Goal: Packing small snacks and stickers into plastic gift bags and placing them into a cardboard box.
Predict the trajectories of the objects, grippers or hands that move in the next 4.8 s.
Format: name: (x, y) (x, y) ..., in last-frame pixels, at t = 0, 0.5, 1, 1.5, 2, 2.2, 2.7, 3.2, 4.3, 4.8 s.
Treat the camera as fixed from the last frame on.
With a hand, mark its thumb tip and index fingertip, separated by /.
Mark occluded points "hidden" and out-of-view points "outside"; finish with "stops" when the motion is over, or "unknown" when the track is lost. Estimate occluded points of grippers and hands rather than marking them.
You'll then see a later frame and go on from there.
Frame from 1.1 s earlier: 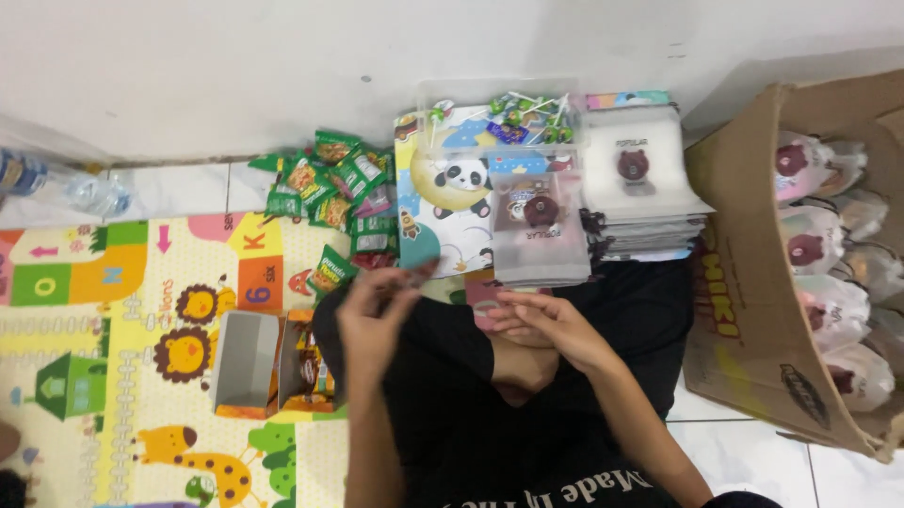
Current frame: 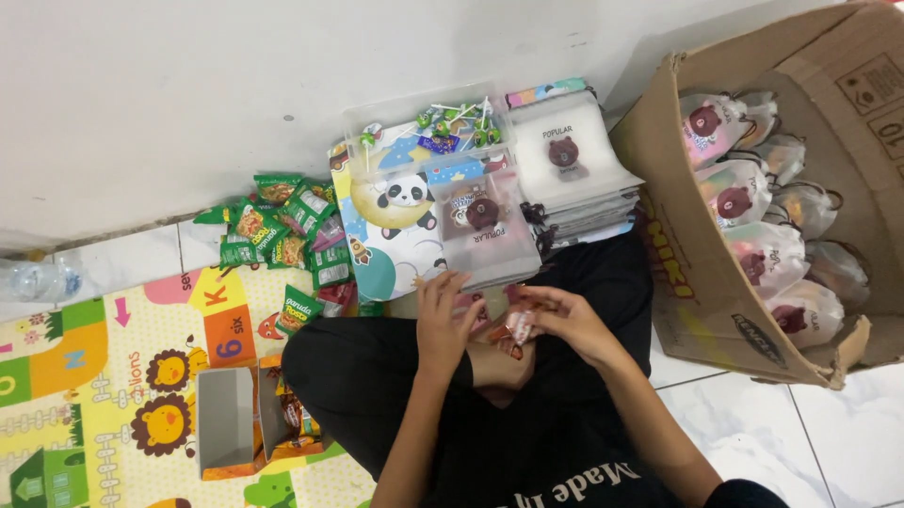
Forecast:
translucent drawstring gift bag with bear print: (486, 229) (487, 229) (484, 227) (475, 221) (477, 220) (482, 220) (427, 242) (422, 239) (409, 254) (406, 252)
small brown snack packet: (511, 329) (490, 295) (484, 249) (468, 238) (470, 238) (479, 238) hidden hidden hidden hidden
left hand: (482, 298)/(469, 274) (475, 284)/(480, 278) (479, 288)/(484, 284) (469, 286)/(461, 274) (436, 281)/(442, 279) (419, 286)/(428, 287) (300, 316)/(271, 300) (420, 300)/(408, 281) (356, 301)/(359, 291) (363, 295)/(363, 289)
right hand: (523, 320)/(519, 289) (515, 281)/(523, 266) (495, 265)/(503, 259) (484, 284)/(489, 276) (549, 255)/(543, 259) (588, 243)/(580, 247) (521, 271)/(516, 249) (477, 273)/(473, 261) (459, 281)/(461, 276) (450, 290)/(445, 284)

